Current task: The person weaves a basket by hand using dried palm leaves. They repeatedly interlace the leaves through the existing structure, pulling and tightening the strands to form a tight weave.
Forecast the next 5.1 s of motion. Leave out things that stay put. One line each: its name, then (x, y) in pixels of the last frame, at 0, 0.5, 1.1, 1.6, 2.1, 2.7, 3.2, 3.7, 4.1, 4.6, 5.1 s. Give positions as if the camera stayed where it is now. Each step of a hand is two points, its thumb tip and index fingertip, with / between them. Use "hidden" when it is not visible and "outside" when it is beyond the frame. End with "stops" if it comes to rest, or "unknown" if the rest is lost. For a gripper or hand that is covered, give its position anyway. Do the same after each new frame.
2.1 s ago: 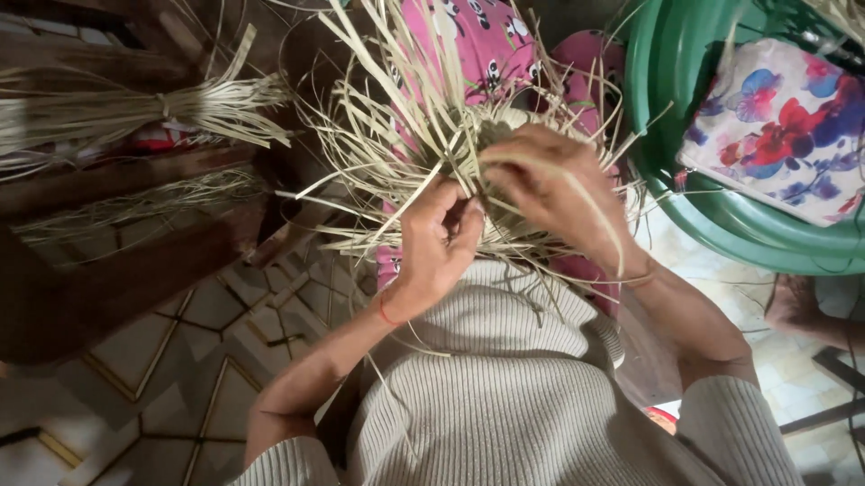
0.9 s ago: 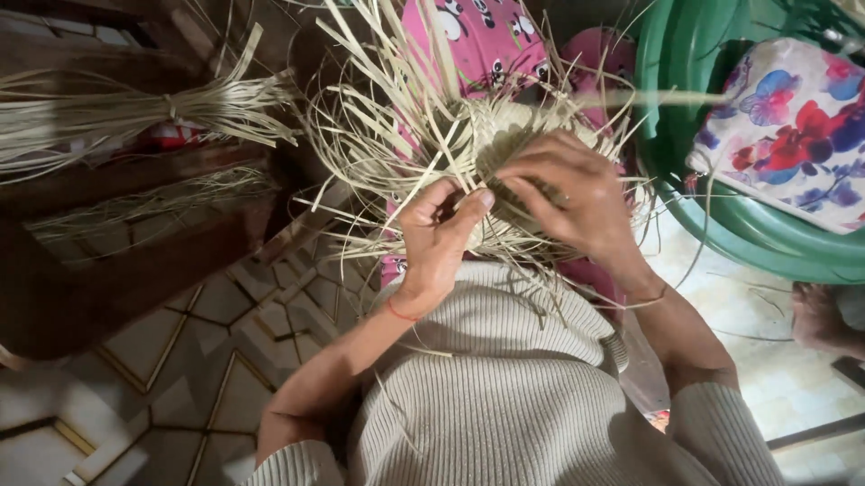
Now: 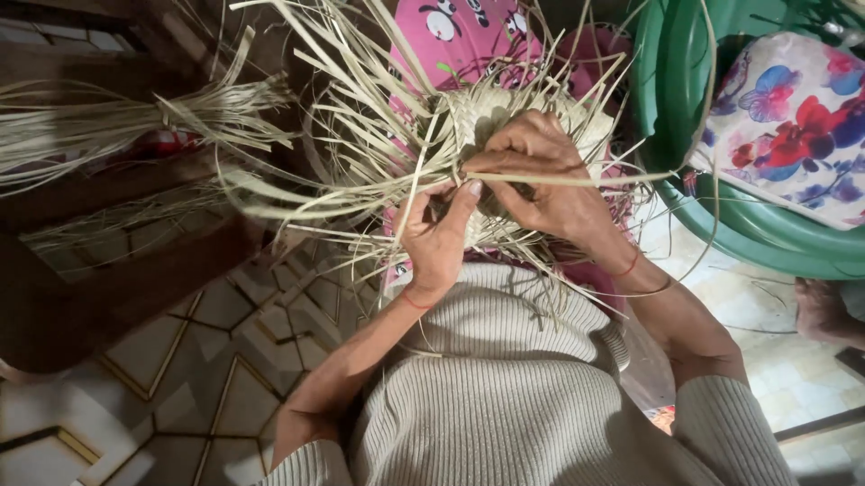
partly woven palm leaf basket: (500, 151) (503, 153) (503, 151) (507, 156) (510, 162) (506, 166) (503, 169) (501, 171) (503, 171) (501, 174) (499, 178)
left hand: (487, 187)/(471, 188) (472, 182)/(464, 188) (469, 184)/(460, 175) (465, 187)/(465, 187) (467, 193)/(475, 189) (478, 183)/(463, 186) (458, 191)/(462, 192) (453, 206)/(460, 201) (456, 219)/(466, 192) (475, 212)/(468, 202) (477, 207)/(475, 219)
right hand: (480, 176)/(476, 163) (483, 189)/(472, 177) (478, 194)/(481, 185) (557, 192)/(553, 188) (495, 296)/(481, 290) (511, 212)/(509, 203) (511, 225)/(502, 215) (495, 229)/(492, 223) (490, 211)/(471, 204) (492, 192)/(493, 183) (540, 169)/(544, 160)

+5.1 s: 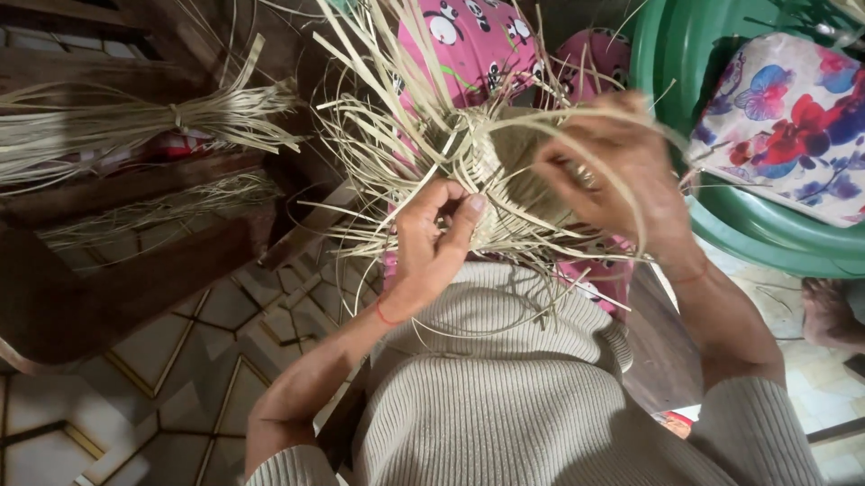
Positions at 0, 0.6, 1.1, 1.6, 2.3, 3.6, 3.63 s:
partly woven palm leaf basket: (500, 173) (507, 180) (510, 184) (513, 185) (519, 181) (505, 179) (504, 179)
left hand: (479, 202)/(476, 213) (472, 219)/(480, 223) (485, 226)/(489, 242) (489, 230)/(492, 243) (494, 234)/(500, 244) (473, 225)/(471, 235) (473, 226)/(473, 231)
right hand: (540, 164)/(544, 155) (613, 238)/(611, 235) (589, 206)/(592, 201) (613, 196)/(598, 182) (530, 336)/(527, 328) (598, 204)/(622, 164) (587, 200)/(612, 156)

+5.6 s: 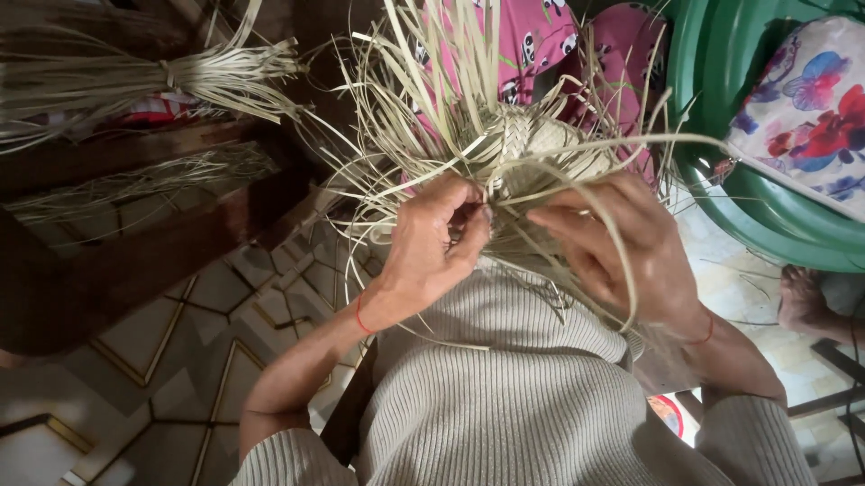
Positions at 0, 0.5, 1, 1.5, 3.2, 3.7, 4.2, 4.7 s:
partly woven palm leaf basket: (520, 175) (526, 174) (530, 171) (532, 174) (511, 177) (532, 150) (539, 152) (545, 153)
left hand: (475, 213)/(478, 219) (478, 217)/(486, 208) (486, 210)/(501, 210) (492, 220)/(502, 222) (492, 212)/(498, 218) (494, 189)/(496, 181) (494, 191)/(498, 189) (498, 185)/(499, 184)
right hand: (556, 233)/(537, 220) (508, 210)/(506, 169) (521, 235)/(511, 229) (523, 244)/(527, 223) (589, 154)/(581, 159) (530, 162)/(514, 156) (508, 172)/(495, 167) (505, 321)/(499, 312)

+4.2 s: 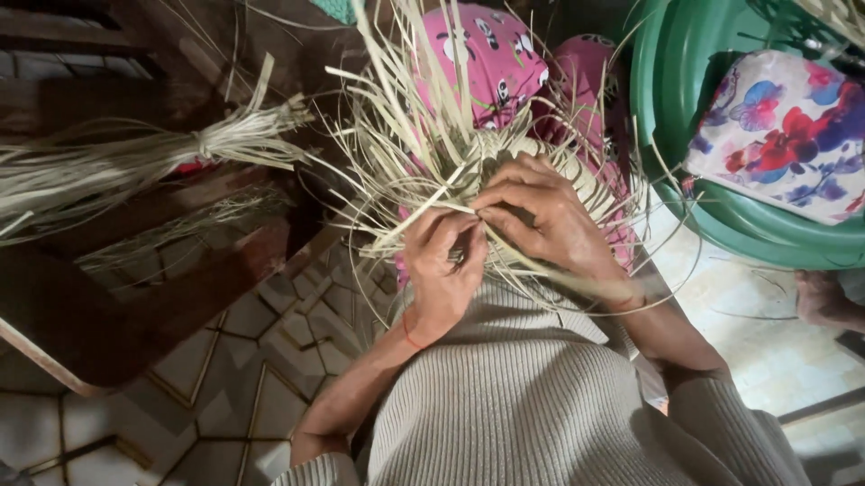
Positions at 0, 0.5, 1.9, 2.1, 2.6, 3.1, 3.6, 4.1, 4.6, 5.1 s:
left hand: (478, 223)/(479, 222) (480, 217)/(482, 215) (476, 237)/(474, 223) (475, 239)/(478, 222) (488, 237)/(483, 226) (484, 221)/(484, 224) (486, 229)/(482, 226) (481, 224)/(485, 210) (480, 215)/(488, 212) (491, 215)/(497, 214)
right hand: (486, 208)/(474, 204) (484, 337)/(480, 330) (516, 259)/(500, 255) (509, 253)/(492, 254) (514, 213)/(508, 206) (557, 147)/(574, 140) (504, 211)/(493, 203) (504, 216)/(493, 192) (502, 226)/(497, 220) (529, 220)/(512, 204)

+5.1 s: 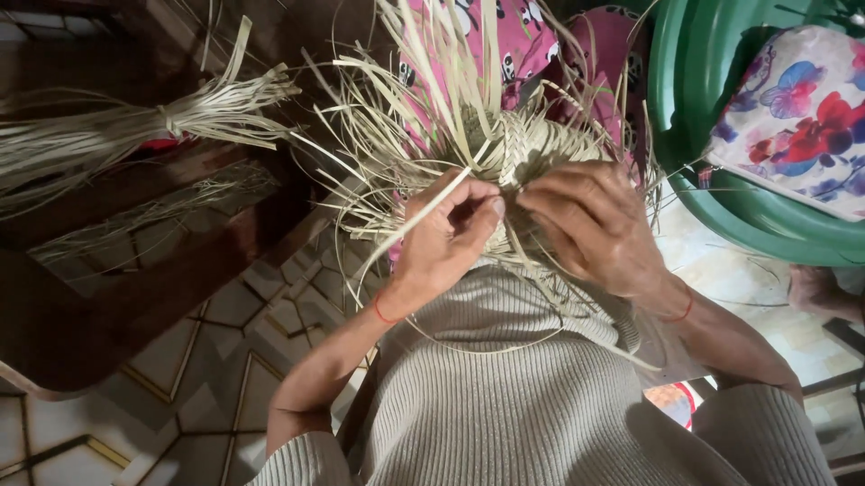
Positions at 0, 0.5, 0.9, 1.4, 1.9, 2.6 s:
partly woven palm leaf basket: (524, 175) (519, 175) (512, 168) (520, 165) (525, 165) (539, 164)
left hand: (496, 212)/(503, 210) (496, 210)/(496, 208) (496, 198)/(489, 183) (492, 193)/(485, 183) (501, 192)/(500, 178) (498, 218)/(503, 190)
right hand: (538, 218)/(520, 200) (516, 194)/(504, 192) (513, 168)/(500, 166) (509, 164)/(495, 163) (513, 173)/(501, 164) (495, 289)/(486, 290)

